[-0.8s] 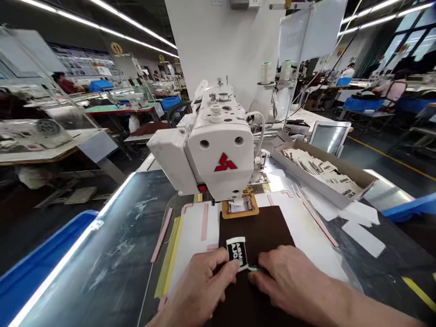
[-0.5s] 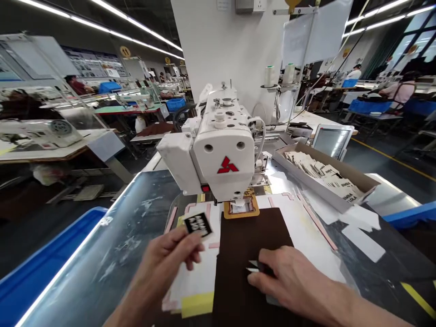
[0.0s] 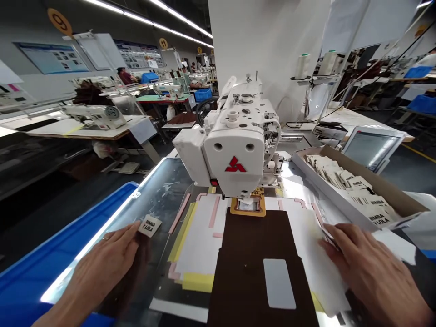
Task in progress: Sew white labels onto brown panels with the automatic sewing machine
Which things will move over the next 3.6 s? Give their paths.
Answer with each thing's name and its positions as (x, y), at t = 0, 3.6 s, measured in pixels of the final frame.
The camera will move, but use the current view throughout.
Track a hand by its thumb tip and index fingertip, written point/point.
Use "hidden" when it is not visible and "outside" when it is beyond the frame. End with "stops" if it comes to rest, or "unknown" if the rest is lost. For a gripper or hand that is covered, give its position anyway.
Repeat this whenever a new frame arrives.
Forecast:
brown fabric panel: (259, 268) (284, 248)
right hand: (320, 244)/(319, 236) (328, 207)/(334, 215)

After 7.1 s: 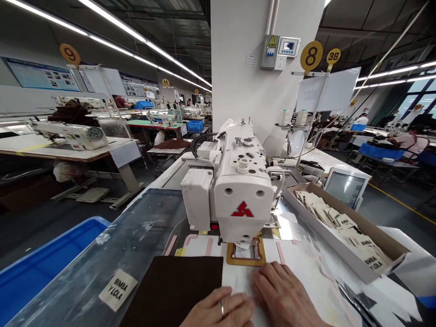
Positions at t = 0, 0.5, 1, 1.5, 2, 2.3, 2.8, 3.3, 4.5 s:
brown fabric panel: hidden (179, 272) (179, 272) (179, 272) (179, 272) (179, 272) (179, 272) (179, 272) (162, 319)
right hand: (260, 284)/(254, 285) (263, 315)/(255, 282) (258, 315)/(251, 276) (258, 304)/(251, 272) (254, 290)/(246, 266) (251, 304)/(246, 267) (250, 299)/(245, 267) (248, 300)/(244, 265) unknown

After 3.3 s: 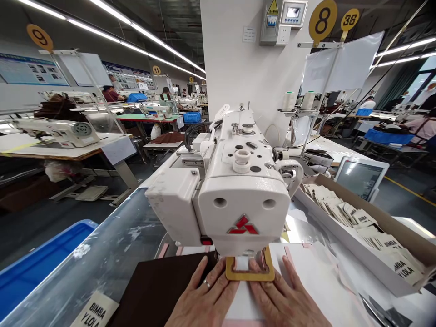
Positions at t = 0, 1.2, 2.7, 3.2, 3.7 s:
brown fabric panel: (166, 292) outside (242, 306) (249, 295) (242, 298)
left hand: (240, 325)/(250, 274) (141, 318)/outside (226, 265)/(209, 274) (213, 250)/(214, 247) (220, 266)/(222, 251)

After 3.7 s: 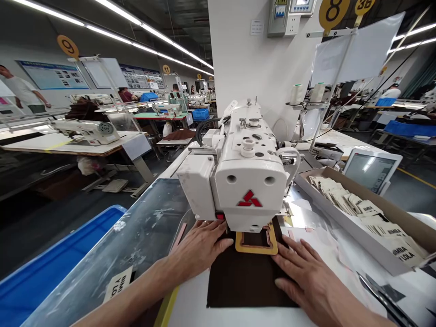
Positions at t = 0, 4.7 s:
white BIMBA Y LOLA label: (118, 285) (257, 295)
brown fabric panel: (249, 266) (263, 253)
left hand: (230, 240)/(232, 230) (256, 294)/(243, 301)
right hand: (280, 281)/(269, 259) outside/(260, 310)

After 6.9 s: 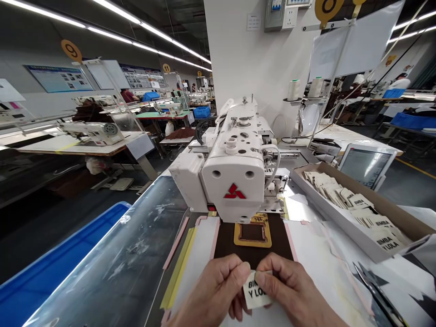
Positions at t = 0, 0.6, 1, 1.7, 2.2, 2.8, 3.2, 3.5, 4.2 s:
white BIMBA Y LOLA label: (257, 289) (252, 252) (247, 229) (246, 228) (244, 229) (240, 226) stops
left hand: (251, 261)/(243, 292) (250, 252)/(239, 269) (229, 245)/(236, 247) (235, 262)/(246, 242) (243, 256)/(247, 239) (229, 253)/(242, 237) (230, 253)/(244, 239) (233, 257)/(247, 239) (231, 257)/(244, 236)
right hand: (256, 271)/(262, 290) (249, 242)/(260, 260) (249, 227)/(249, 233) (247, 229)/(247, 234) (255, 226)/(252, 230) (245, 245)/(243, 235) (244, 243)/(243, 236) (243, 247)/(241, 233) (247, 245)/(241, 235)

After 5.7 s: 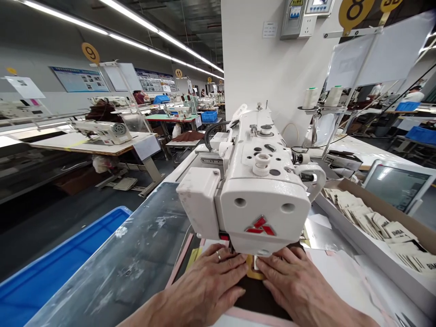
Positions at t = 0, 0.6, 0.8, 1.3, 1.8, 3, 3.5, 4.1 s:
left hand: (240, 291)/(255, 269) (239, 274)/(251, 258) (236, 275)/(250, 257) (224, 280)/(238, 257) (237, 294)/(254, 268) (247, 308)/(258, 274) (245, 303)/(257, 269) (237, 298)/(253, 271)
right hand: (267, 274)/(256, 263) (268, 260)/(264, 264) (267, 263)/(261, 262) (266, 288)/(259, 261) (256, 297)/(253, 277) (256, 300)/(252, 279) (314, 312)/(305, 282) (324, 293)/(316, 270)

